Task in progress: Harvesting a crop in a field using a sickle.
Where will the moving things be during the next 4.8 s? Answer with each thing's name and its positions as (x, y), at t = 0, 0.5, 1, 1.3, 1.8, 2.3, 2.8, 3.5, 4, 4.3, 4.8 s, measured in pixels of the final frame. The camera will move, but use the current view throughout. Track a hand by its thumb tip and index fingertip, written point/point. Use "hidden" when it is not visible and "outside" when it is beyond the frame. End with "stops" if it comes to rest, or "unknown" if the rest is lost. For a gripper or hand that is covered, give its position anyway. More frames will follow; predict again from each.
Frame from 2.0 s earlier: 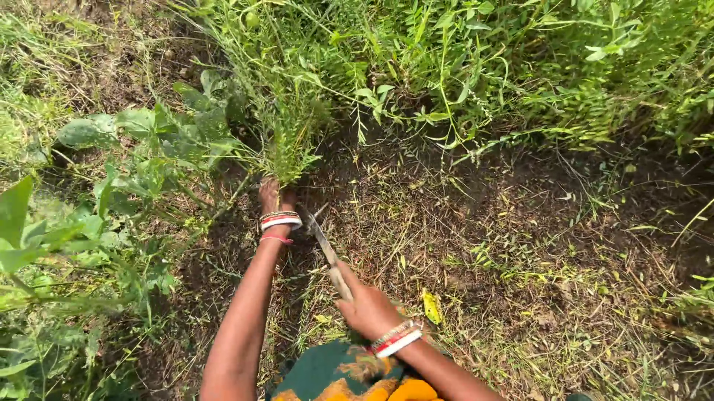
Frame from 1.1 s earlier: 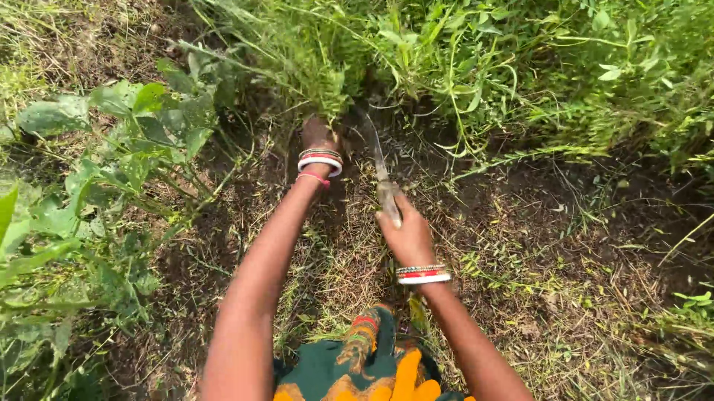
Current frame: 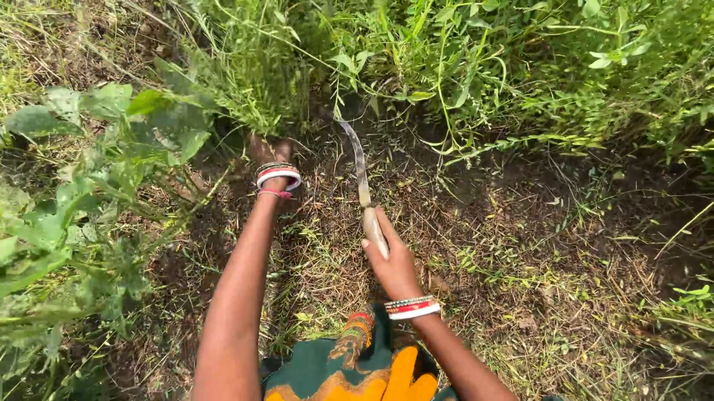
curved sickle with wooden handle: (363, 187) (334, 173) (357, 218) (351, 206) (326, 167) (435, 246) (662, 357) (643, 332) (689, 341) (696, 322) (682, 278)
bunch of leafy green crop stems: (254, 84) (314, 47) (297, 102) (235, 131) (267, 67) (350, 110) (704, 109) outside outside (706, 45) (611, 61)
left hand: (287, 139)/(255, 129) (301, 109)/(305, 92) (306, 161)/(306, 151) (288, 172)/(295, 181) (298, 134)/(294, 134) (379, 174)/(372, 175) (606, 247)/(611, 219) (684, 208)/(702, 187) (663, 171)/(653, 154) (591, 149)/(588, 134) (539, 171)/(532, 164)
right hand: (365, 242)/(380, 206) (333, 225)/(349, 175) (365, 288)/(376, 239) (361, 272)/(368, 226) (345, 216)/(336, 177) (471, 314)/(454, 264) outside/(691, 385) (633, 397)/(656, 366) outside/(677, 384) (700, 395)/(685, 368) (692, 350)/(698, 326)

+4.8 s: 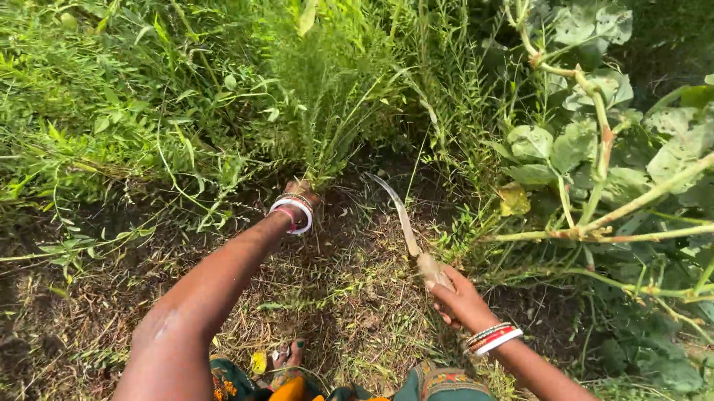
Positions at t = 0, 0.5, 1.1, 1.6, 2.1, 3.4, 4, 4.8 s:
curved sickle with wooden handle: (411, 239) (358, 225) (360, 234) (377, 214) (344, 238) (331, 257) (382, 212) (338, 212)
bunch of leafy green crop stems: (321, 109) (331, 101) (352, 91) (322, 105) (349, 96) (315, 125) (320, 74) (340, 87)
left hand: (314, 199)/(310, 196) (335, 176)/(328, 168) (342, 165)/(337, 149) (324, 187)/(324, 185) (336, 179)/(335, 177) (297, 192)/(291, 188) (307, 158)/(304, 149) (332, 152)/(332, 146)
right hand: (430, 285)/(434, 267) (363, 267)/(377, 241) (361, 288)/(380, 256) (380, 259)/(394, 238) (345, 284)/(362, 249) (345, 308)/(356, 271) (387, 265)/(403, 236) (342, 249)/(353, 215)

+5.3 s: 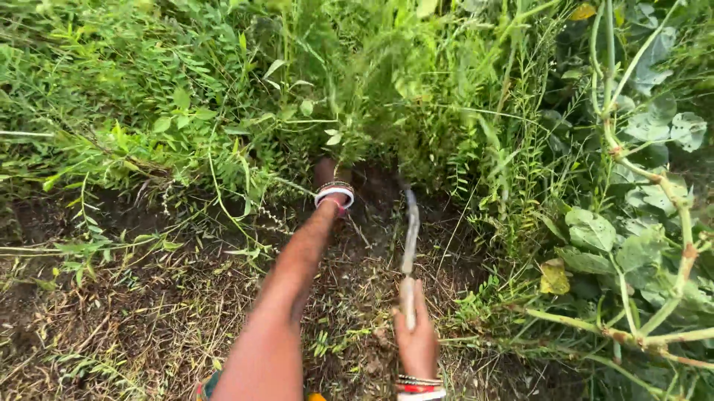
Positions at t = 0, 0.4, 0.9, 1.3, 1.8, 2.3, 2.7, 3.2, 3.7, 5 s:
curved sickle with wooden handle: (409, 254) (358, 231) (343, 248) (345, 293) (349, 231) (323, 254) (348, 280) (317, 235) (300, 249) (292, 268)
bunch of leafy green crop stems: (374, 106) (361, 120) (390, 128) (335, 140) (322, 125) (372, 139) (369, 158) (305, 126) (349, 145) (341, 142)
left hand: (350, 168)/(348, 176) (340, 185)/(335, 183) (352, 183)/(352, 184) (311, 204)/(312, 205) (304, 188)/(300, 171) (339, 198)/(338, 193) (323, 226)/(319, 220) (287, 206)/(284, 196) (299, 198)/(299, 193) (295, 204)/(290, 196)
right hand: (394, 313)/(418, 283) (346, 284)/(368, 253) (337, 295)/(357, 257) (353, 350)/(369, 308) (344, 284)/(364, 254) (319, 284)/(336, 250) (346, 331)/(365, 298) (310, 286)/(330, 253) (299, 295)/(312, 252) (292, 316)/(312, 281)

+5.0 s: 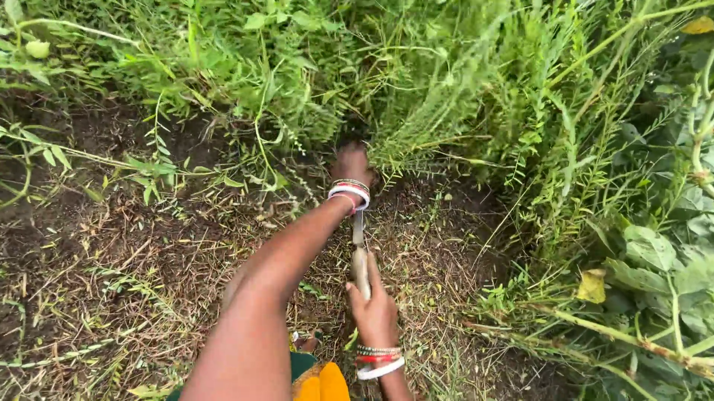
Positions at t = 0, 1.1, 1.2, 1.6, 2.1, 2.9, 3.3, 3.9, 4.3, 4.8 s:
curved sickle with wooden handle: (358, 237) (341, 227) (337, 239) (336, 220) (338, 217) (409, 237) (430, 215) (393, 204) (383, 244) (402, 173)
bunch of leafy green crop stems: (424, 115) (369, 89) (382, 100) (405, 115) (405, 118) outside (380, 61) (438, 66) (443, 78) (375, 56)
left hand: (363, 172)/(359, 163) (320, 156)/(323, 160) (326, 165)/(328, 166) (330, 164)/(329, 152) (331, 165)/(329, 148) outside (357, 139)/(343, 126) (401, 132)/(394, 126) (397, 139)/(390, 136) (356, 127)/(345, 126)
right hand: (352, 284)/(375, 254) (332, 275)/(355, 239) (327, 292)/(352, 255) (331, 268)/(352, 234) (331, 248)/(346, 216) (391, 305)/(417, 268) (410, 265)/(434, 243) (380, 245)/(404, 217) (373, 296)/(395, 263) (388, 217)/(409, 194)

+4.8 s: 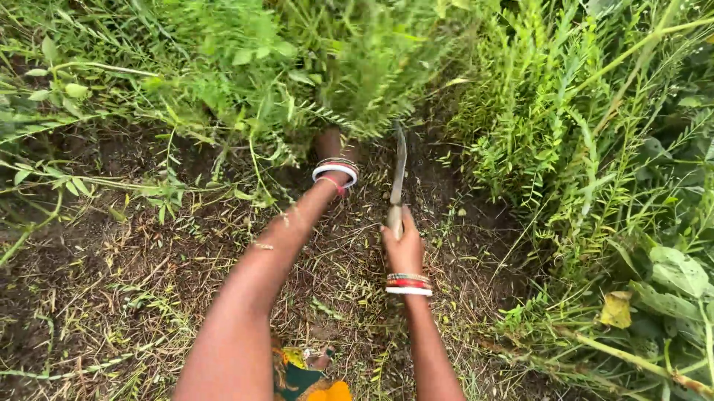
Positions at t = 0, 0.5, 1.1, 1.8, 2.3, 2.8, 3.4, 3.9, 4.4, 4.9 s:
curved sickle with wooden handle: (397, 187) (375, 187) (392, 230) (358, 193) (375, 232) (339, 212) (360, 277) (384, 231) (384, 231) (354, 213)
bunch of leafy green crop stems: (374, 76) (418, 80) (310, 80) (389, 86) (347, 82) (395, 88) (412, 149) (286, 77) (372, 122) (347, 96)
left hand: (355, 142)/(344, 141) (384, 142)/(387, 138) (297, 145)/(293, 137) (363, 144)/(353, 143) (333, 142)/(326, 139) (343, 139)/(341, 144) (365, 211)/(362, 202) (252, 145)/(251, 146) (343, 200)/(328, 201) (326, 150)/(310, 136)
right hand: (383, 230)/(404, 207) (366, 219)/(385, 187) (373, 286)/(395, 258) (353, 212)/(368, 182) (367, 288)/(387, 255) (329, 252)/(350, 214) (353, 324)/(371, 281) (379, 293)/(398, 253) (381, 257)/(381, 221) (351, 263)/(365, 225)

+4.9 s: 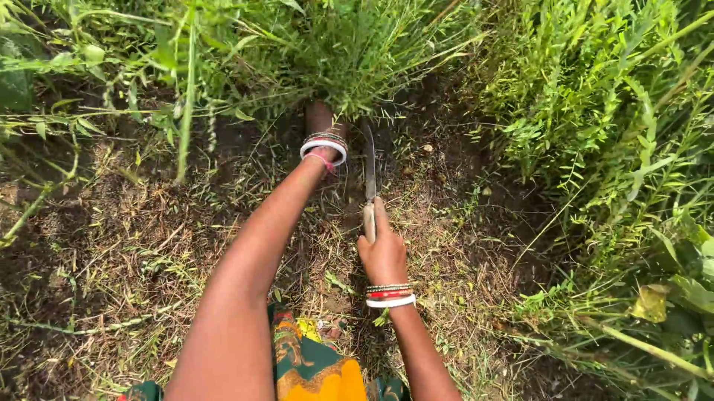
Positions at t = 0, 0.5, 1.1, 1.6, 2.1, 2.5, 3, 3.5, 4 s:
curved sickle with wooden handle: (370, 187) (366, 240) (364, 171) (340, 182) (372, 199) (343, 199) (333, 231) (319, 149) (409, 170)
bunch of leafy green crop stems: (363, 58) (407, 74) (315, 44) (383, 56) (276, 68) (355, 58) (339, 51) (304, 42) (416, 25)
left hand: (339, 117)/(322, 102) (361, 142)/(357, 133) (293, 106)/(282, 97) (337, 116)/(332, 96) (228, 128)/(234, 122) (313, 109)/(305, 93) (279, 97)/(277, 82) (283, 83)/(279, 77) (316, 87)/(304, 77)
right hand: (367, 240)/(382, 200) (367, 296)/(383, 252) (360, 231)/(374, 189) (341, 228)/(355, 184) (370, 263)/(388, 224) (338, 252)/(357, 207) (341, 284)/(352, 237) (326, 203)/(329, 165) (395, 237)/(416, 199)

